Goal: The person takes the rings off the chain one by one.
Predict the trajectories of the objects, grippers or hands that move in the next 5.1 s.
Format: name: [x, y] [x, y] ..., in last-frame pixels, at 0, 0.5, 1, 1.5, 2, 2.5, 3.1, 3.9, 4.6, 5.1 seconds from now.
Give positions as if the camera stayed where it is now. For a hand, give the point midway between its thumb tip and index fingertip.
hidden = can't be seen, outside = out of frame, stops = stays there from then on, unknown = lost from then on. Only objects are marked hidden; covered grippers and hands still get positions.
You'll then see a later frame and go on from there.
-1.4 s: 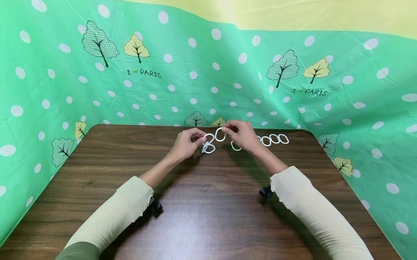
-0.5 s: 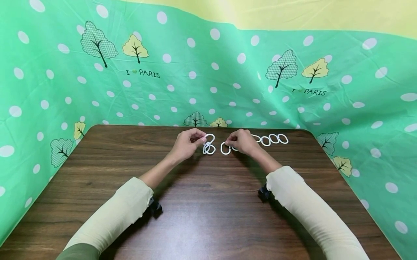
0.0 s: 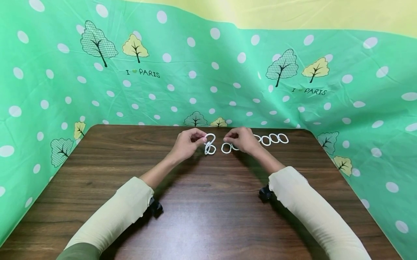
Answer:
right hand: [231, 140] [223, 139] [220, 138] [220, 135] [220, 132] [219, 134] [217, 137] [217, 139] [220, 137] [225, 134]

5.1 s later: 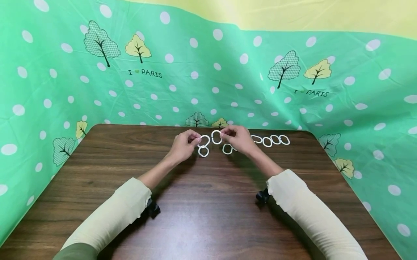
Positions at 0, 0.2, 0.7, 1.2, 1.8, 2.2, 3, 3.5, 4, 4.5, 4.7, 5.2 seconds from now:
white plastic ring: [216, 136] [217, 141] [215, 148] stops
left hand: [207, 139] [206, 139] [206, 138] [208, 138] [207, 137] [207, 137] [207, 140] [208, 148] [207, 147] [210, 146] [209, 145] [209, 141]
right hand: [226, 135] [226, 140] [225, 146] [219, 143] [215, 140] [215, 140] [215, 139] [214, 137] [216, 137] [219, 138] [218, 139] [216, 140]

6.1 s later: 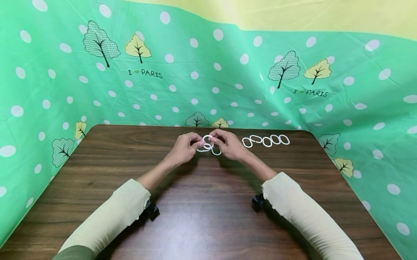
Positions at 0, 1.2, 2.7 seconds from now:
white plastic ring: [208, 142] [207, 143] [222, 140]
right hand: [216, 141] [215, 141] [231, 136]

